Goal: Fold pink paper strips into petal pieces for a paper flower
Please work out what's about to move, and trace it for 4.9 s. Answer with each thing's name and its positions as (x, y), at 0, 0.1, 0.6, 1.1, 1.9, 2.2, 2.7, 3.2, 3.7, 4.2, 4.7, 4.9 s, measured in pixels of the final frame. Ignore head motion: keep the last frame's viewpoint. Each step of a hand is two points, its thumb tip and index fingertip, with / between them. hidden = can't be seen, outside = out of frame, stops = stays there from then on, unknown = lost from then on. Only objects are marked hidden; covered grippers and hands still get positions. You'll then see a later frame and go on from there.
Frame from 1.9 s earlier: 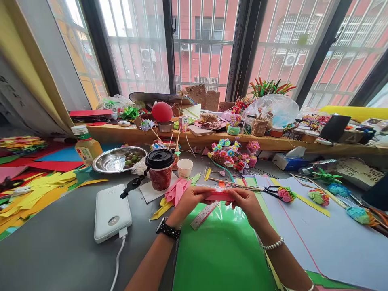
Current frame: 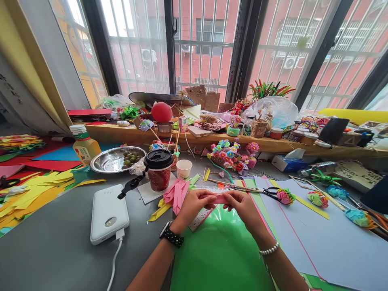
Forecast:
right hand: (224, 194)/(221, 198) (224, 194)/(222, 198) (225, 193)/(222, 198) (223, 194)/(221, 198) (221, 198)/(220, 202) (219, 199)/(218, 201) (219, 201)/(219, 207) (220, 199)/(219, 205) (221, 198)/(220, 201) (224, 194)/(221, 199) (221, 200)/(217, 199) (219, 201)/(216, 200)

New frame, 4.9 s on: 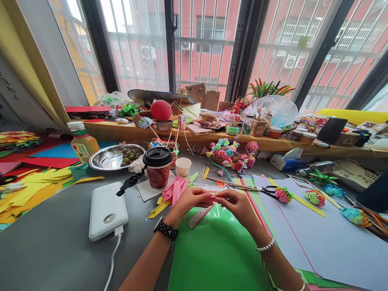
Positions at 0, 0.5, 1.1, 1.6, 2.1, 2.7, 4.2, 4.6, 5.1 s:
pink paper strip: (212, 199) (214, 197) (216, 195) (216, 191) (216, 193) (213, 196) (218, 200) (220, 197) (216, 199)
folded pink paper petal: hidden hidden hidden hidden hidden hidden (184, 182) (205, 193) (213, 194)
left hand: (213, 195)/(214, 197) (215, 199)/(215, 198) (215, 196)/(215, 198) (210, 188)/(210, 187) (211, 188)/(211, 187) (213, 190)/(207, 196) (185, 186)/(184, 193) (210, 188)/(212, 192) (220, 195)/(222, 200)
right hand: (218, 199)/(215, 198) (218, 199)/(216, 197) (221, 195)/(220, 194) (225, 191)/(223, 190) (219, 196)/(217, 197) (215, 203)/(214, 205) (218, 198)/(218, 203) (220, 193)/(218, 198) (217, 196)/(216, 199)

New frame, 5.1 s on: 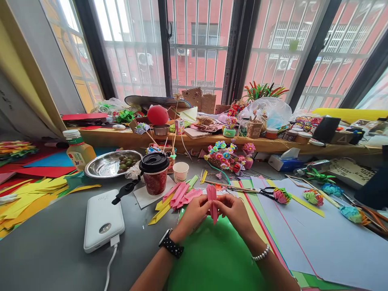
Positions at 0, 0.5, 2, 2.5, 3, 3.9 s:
pink paper strip: (213, 204) (215, 205) (212, 216) (196, 188) (180, 188) (217, 198)
folded pink paper petal: hidden hidden hidden hidden (182, 195) (207, 197)
left hand: (218, 199)/(220, 204) (216, 202)/(221, 201) (221, 207)/(219, 215) (200, 189)/(200, 194) (178, 193)/(177, 193) (217, 196)/(212, 204)

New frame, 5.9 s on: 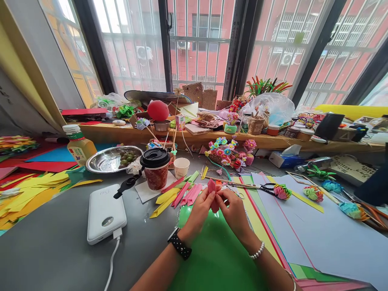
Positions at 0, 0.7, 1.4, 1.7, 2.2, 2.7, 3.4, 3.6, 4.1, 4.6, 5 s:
pink paper strip: (213, 196) (216, 191) (215, 198) (214, 197) (216, 198) (215, 200) (216, 202) (216, 203) (187, 178) (180, 184) (179, 179)
left hand: (217, 191)/(221, 188) (219, 195)/(223, 197) (218, 197)/(220, 196) (216, 194)/(219, 193) (219, 195)/(223, 192) (223, 199)/(225, 200) (222, 201)/(224, 207) (222, 202)/(223, 210) (198, 184)/(194, 184) (181, 192)/(179, 192) (178, 182)/(178, 186)
right hand: (216, 194)/(214, 200) (218, 196)/(213, 199) (217, 196)/(217, 198) (218, 195)/(216, 195) (220, 191)/(215, 194) (219, 193)/(219, 193) (221, 191)/(219, 195) (219, 196)/(216, 201) (220, 190)/(216, 190) (219, 191)/(216, 195) (218, 191)/(215, 195)

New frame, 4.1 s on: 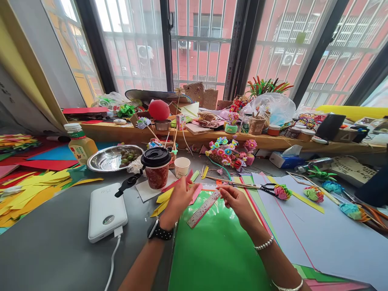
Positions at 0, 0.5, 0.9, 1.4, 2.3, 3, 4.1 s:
pink paper strip: (188, 178) (180, 183) (180, 178) (217, 193) (215, 198) (214, 197) (216, 193)
folded pink paper petal: hidden (186, 188) (184, 181) (207, 188) (208, 195) hidden hidden
left hand: (198, 184)/(194, 184) (181, 191)/(179, 191) (179, 181)/(179, 185) (216, 189)/(215, 197) (211, 184)/(219, 191) (214, 189)/(219, 203) (221, 195)/(223, 203)
right hand: (220, 190)/(217, 190) (219, 190)/(216, 194) (219, 191)/(215, 195) (220, 191)/(217, 194) (217, 195)/(214, 198) (218, 195)/(216, 198) (219, 194)/(220, 195)

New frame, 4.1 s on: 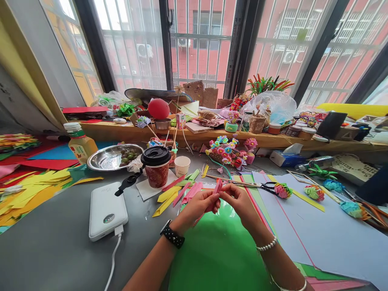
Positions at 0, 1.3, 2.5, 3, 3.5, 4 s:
left hand: (221, 194)/(223, 201) (219, 192)/(224, 203) (220, 192)/(221, 203) (224, 195)/(222, 205) (226, 197)/(226, 203) (213, 187)/(212, 183)
right hand: (219, 192)/(220, 194) (227, 187)/(221, 177) (222, 190)/(218, 185) (222, 190)/(219, 193) (227, 186)/(222, 190) (225, 188)/(223, 193)

